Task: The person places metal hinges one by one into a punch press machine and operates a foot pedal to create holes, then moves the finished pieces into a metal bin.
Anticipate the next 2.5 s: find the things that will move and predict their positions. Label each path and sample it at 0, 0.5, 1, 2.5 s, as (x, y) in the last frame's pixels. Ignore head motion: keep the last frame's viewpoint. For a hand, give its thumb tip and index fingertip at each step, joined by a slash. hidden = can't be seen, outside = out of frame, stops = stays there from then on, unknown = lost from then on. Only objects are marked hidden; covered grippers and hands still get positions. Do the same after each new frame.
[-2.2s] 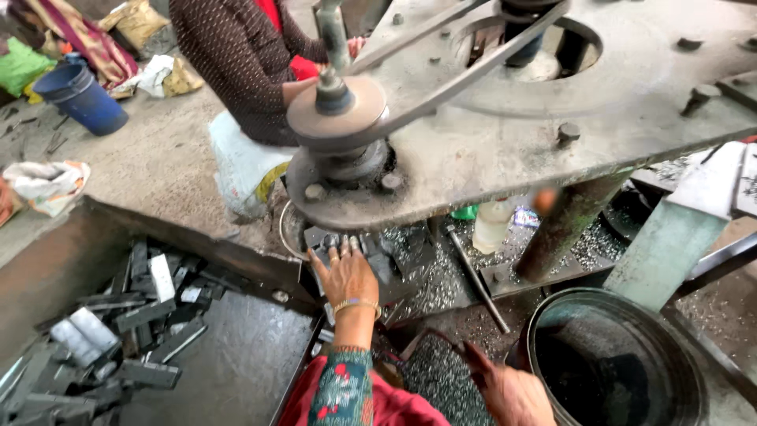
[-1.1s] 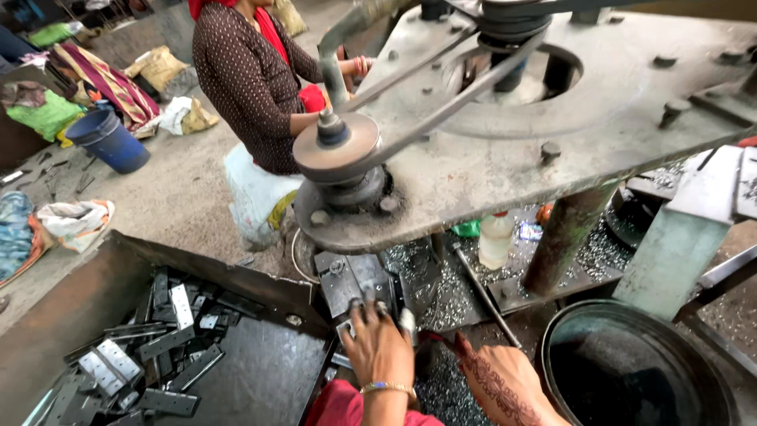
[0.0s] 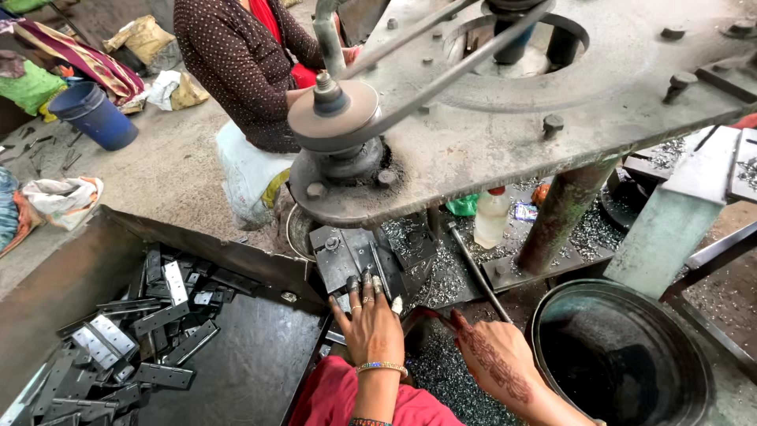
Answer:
dark steel hinge: (378, 270) (373, 257) (367, 251) (359, 230)
left hand: (390, 308)/(374, 285) (387, 283)/(368, 266) (390, 309)/(368, 266) (363, 265)/(354, 249)
right hand: (465, 347)/(472, 337) (468, 347)/(473, 328) (469, 345)/(468, 317) (473, 359)/(469, 328)

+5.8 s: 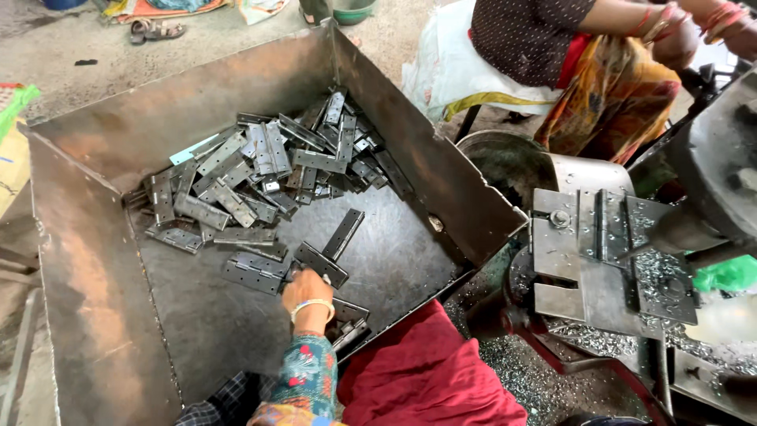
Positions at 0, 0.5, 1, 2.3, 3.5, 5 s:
red curved machine lever: (615, 369) (615, 369) (615, 369) (682, 423) (674, 420) (688, 411)
dark steel hinge: (254, 272) (278, 268) (346, 291) (685, 330) (678, 289) (699, 366)
left hand: (319, 281)/(308, 276) (287, 285)/(245, 253) (337, 268)/(331, 260) (691, 380)/(667, 322) (667, 330)/(649, 296) (670, 382)/(676, 361)

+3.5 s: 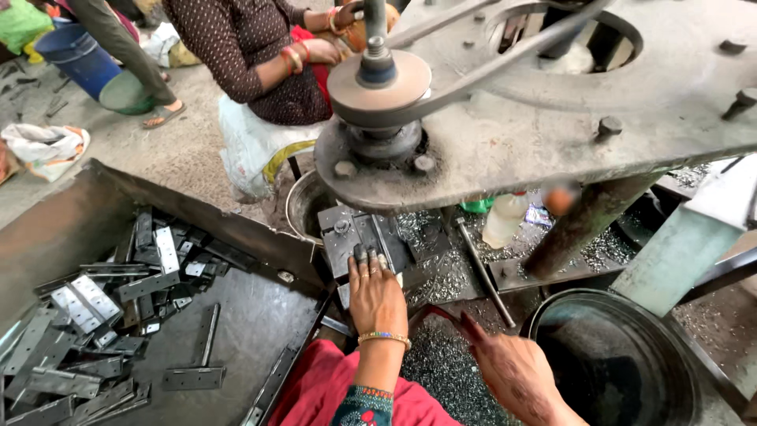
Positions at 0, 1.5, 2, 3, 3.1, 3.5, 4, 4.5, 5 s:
dark steel hinge: (381, 243) (410, 285) (396, 261) (387, 263) (386, 264) (384, 254) (375, 242) (380, 241) (376, 236)
left hand: (391, 272)/(378, 255) (407, 306)/(405, 289) (401, 280)/(386, 263) (408, 297)/(381, 269) (405, 297)/(381, 271) (397, 289)/(377, 273) (391, 275)/(373, 260) (388, 271)/(376, 250) (382, 273)/(373, 254)
right hand: (478, 351)/(472, 308) (472, 341)/(472, 321) (468, 345)/(474, 333) (476, 359)/(469, 317) (475, 357)/(468, 314) (480, 362)/(472, 321) (474, 351)/(471, 322) (471, 354)/(476, 338) (472, 356)/(471, 317)

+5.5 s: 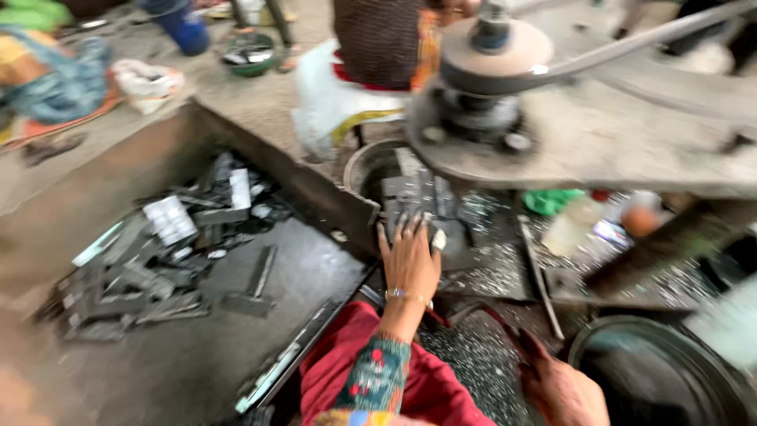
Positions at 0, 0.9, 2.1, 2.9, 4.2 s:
red curved machine lever: (503, 322) (485, 288) (505, 300) (502, 296) (502, 315)
dark steel hinge: hidden (324, 305) (442, 244) (450, 231) (445, 221)
left hand: (427, 237)/(418, 217) (308, 320)/(302, 309) (442, 261)/(426, 234) (463, 276)/(443, 238) (441, 258)/(432, 237)
right hand: (526, 374)/(525, 330) (508, 320)/(506, 290) (512, 321)/(518, 303) (510, 331)/(518, 300) (522, 355)/(532, 339)

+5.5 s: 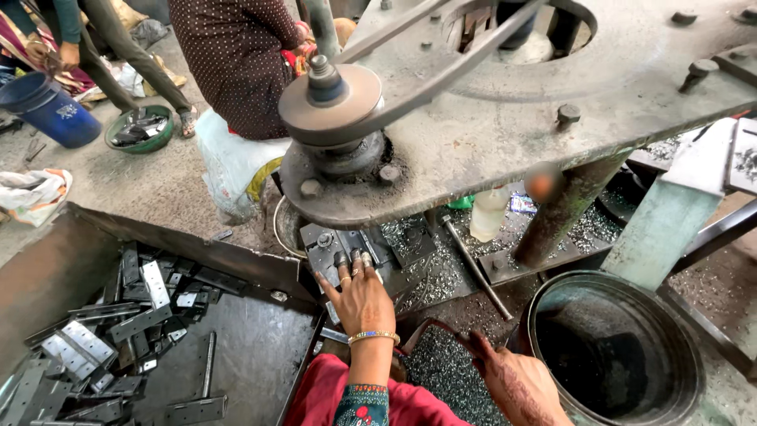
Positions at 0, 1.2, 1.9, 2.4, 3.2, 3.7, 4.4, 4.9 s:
red curved machine lever: (455, 334) (461, 338) (453, 316) (448, 325) (449, 316) (450, 327) (444, 324) (451, 336)
dark steel hinge: (367, 246) (366, 242) (404, 291) (391, 270) (377, 252) (378, 271) (364, 255) (363, 254)
left hand: (372, 275)/(366, 261) (358, 255)/(351, 235) (396, 316)/(392, 288) (400, 290)/(385, 280) (395, 284)/(372, 262) (379, 306)/(369, 283) (376, 289)/(367, 277) (371, 288)/(360, 264)
right hand: (475, 363)/(475, 330) (481, 364)/(482, 334) (458, 350)/(472, 336) (456, 354)/(470, 335) (467, 349)/(473, 325) (475, 361)/(477, 331) (465, 358)/(472, 335) (475, 362)/(476, 341)

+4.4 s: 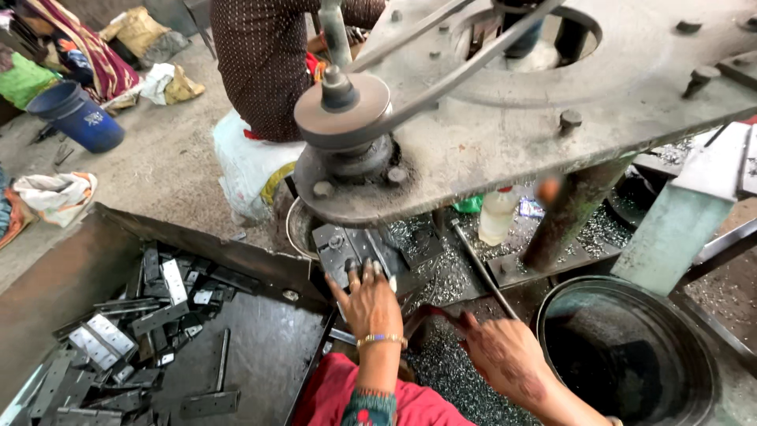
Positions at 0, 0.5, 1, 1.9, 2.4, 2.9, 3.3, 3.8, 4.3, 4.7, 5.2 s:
dark steel hinge: (373, 251) (371, 249) (365, 235) (360, 240) (364, 226) (364, 226) (364, 226) (364, 226) (364, 226) hidden hidden
dark steel hinge: (220, 359) (220, 359) (220, 359) (220, 359) (220, 359) (254, 333) (285, 342) (270, 339) (386, 263) (383, 253) (387, 247)
left hand: (384, 282)/(375, 270) (379, 281)/(368, 258) (377, 275)/(368, 257) (360, 275)/(347, 255) (240, 372)/(216, 374) (257, 357)/(252, 349) (282, 371)/(269, 360) (270, 342)/(252, 345) (422, 306)/(406, 268) (399, 299)/(380, 276) (397, 286)/(380, 265)
right hand: (471, 351)/(478, 329) (481, 355)/(482, 335) (477, 353)/(481, 324) (485, 362)/(493, 330) (468, 340)/(461, 300) (472, 333)/(477, 303) (464, 340)/(470, 316) (459, 342)/(462, 317) (463, 348)/(466, 319) (474, 355)/(479, 328) (467, 345)/(478, 324)

